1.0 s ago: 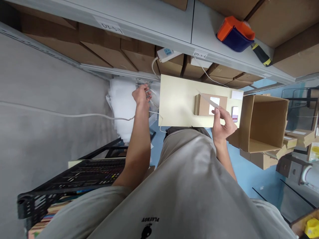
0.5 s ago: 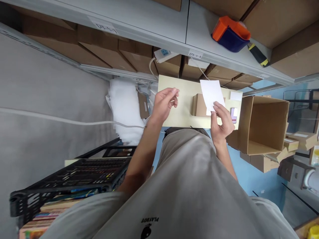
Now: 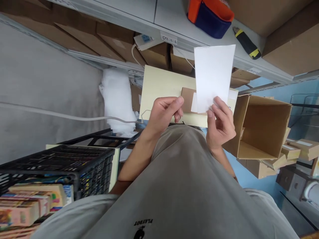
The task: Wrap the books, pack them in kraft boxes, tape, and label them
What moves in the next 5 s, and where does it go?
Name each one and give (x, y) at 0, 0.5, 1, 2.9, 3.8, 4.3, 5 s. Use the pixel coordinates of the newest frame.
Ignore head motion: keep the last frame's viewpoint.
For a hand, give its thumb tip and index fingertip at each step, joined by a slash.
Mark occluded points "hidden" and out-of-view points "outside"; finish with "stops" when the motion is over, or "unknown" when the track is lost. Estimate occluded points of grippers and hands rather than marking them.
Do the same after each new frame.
white shipping label: (213, 76) (241, 89) (249, 94) (186, 114) (207, 106) (207, 107) (202, 103)
left hand: (186, 99)/(183, 112) (240, 116)/(229, 118) (249, 123)/(235, 123) (146, 76)/(147, 74) (204, 104)/(199, 107) (204, 105)/(199, 108) (202, 118)/(203, 118)
right hand: (208, 114)/(208, 103) (236, 115)/(237, 110) (239, 119)/(239, 112) (198, 117)/(197, 123) (201, 122)/(198, 122) (214, 106)/(212, 109) (204, 116)/(202, 118)

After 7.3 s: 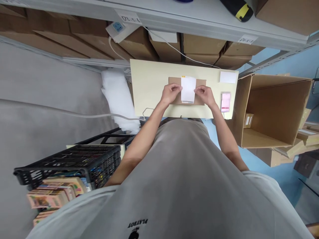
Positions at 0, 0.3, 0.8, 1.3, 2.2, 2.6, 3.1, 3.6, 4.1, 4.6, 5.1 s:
left hand: (182, 88)/(181, 89) (183, 89)/(182, 90) (182, 91)/(182, 92) (182, 91)/(182, 92) (186, 100)/(183, 93) (185, 93)/(183, 92) (183, 86)/(181, 87) (186, 93)/(185, 83) (187, 95)/(186, 85) (184, 107)/(182, 96) (181, 111)/(185, 102)
right hand: (192, 89)/(194, 92) (192, 90)/(195, 93) (192, 91)/(195, 94) (193, 92)/(195, 95) (192, 98)/(194, 95) (191, 90)/(194, 94) (193, 84)/(194, 90) (188, 93)/(190, 83) (188, 94)/(188, 85) (188, 94)/(188, 84) (186, 95)/(189, 85)

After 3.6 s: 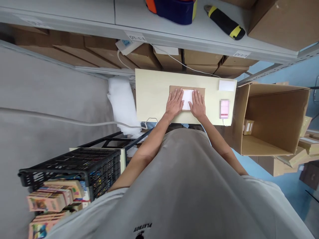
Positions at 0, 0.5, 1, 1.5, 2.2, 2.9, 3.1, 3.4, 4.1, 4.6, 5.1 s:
white shipping label: (187, 100) (187, 99) (187, 100) (187, 100) (188, 95) (209, 118) (231, 123) (277, 121) (253, 125) (245, 110) hidden
small taped kraft box: (187, 98) (187, 98) (187, 98) (187, 98) (187, 100) (201, 118) (221, 121) (265, 125) (251, 123) (243, 109) (241, 101)
left hand: (186, 101)/(185, 91) (187, 102)/(186, 93) (184, 113)/(182, 103) (181, 117)/(185, 109) (168, 111)/(167, 103) (186, 114)/(186, 104) (206, 117)/(208, 106) (260, 131)/(267, 121) (246, 118)/(248, 113) (239, 105)/(240, 100) (242, 106)/(241, 100)
right hand: (188, 101)/(190, 92) (187, 101)/(188, 93) (188, 101)/(188, 92) (185, 103)/(189, 93) (200, 112)/(205, 108) (211, 133)/(216, 125) (230, 138)/(234, 130) (263, 142)/(262, 137) (252, 129)/(249, 131) (242, 114)/(240, 117) (240, 111)/(237, 111)

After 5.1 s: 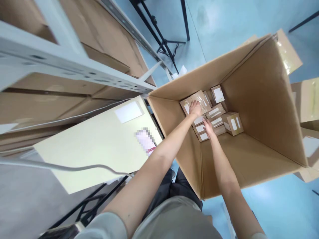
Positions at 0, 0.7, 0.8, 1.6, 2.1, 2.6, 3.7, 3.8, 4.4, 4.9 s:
left hand: (200, 110)/(199, 101) outside outside outside outside outside outside outside outside outside
right hand: (203, 118)/(205, 116) outside outside outside outside outside outside outside outside outside

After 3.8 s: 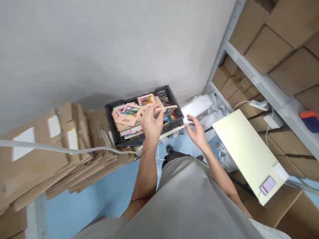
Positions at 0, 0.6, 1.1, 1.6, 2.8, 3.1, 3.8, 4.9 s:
small pink book with tree picture: (165, 108) (257, 138) (272, 134) (275, 122) (286, 129) (291, 129) (281, 127) (283, 127)
left hand: (164, 110)/(161, 105) (259, 134)/(259, 124) (270, 131)/(261, 135) (273, 119)/(264, 124) (283, 129)/(274, 129) (284, 137)/(285, 135) (280, 127)/(269, 127) (278, 126)/(272, 128)
right hand: (184, 124)/(185, 115) (261, 146)/(254, 144) (273, 141)/(267, 142) (274, 131)/(270, 131) (290, 138)/(284, 136) (287, 133)/(276, 132) (289, 136)/(283, 134) (289, 136)/(282, 135)

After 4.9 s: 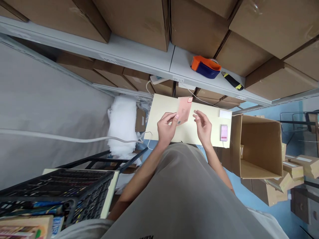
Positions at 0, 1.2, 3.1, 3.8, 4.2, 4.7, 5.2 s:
small pink book with tree picture: (184, 110) (189, 119) (188, 119) (161, 109) (162, 106) (165, 107) (165, 107)
left hand: (179, 115)/(180, 115) (176, 119)/(180, 123) (189, 132)/(194, 126) (153, 114)/(154, 109) (153, 114)/(154, 111) (147, 148)/(146, 144) (155, 195)/(154, 190)
right hand: (195, 116)/(194, 111) (198, 121)/(194, 123) (183, 122)/(179, 119) (165, 114)/(167, 112) (168, 113)/(169, 112) (173, 138)/(173, 134) (196, 189)/(196, 185)

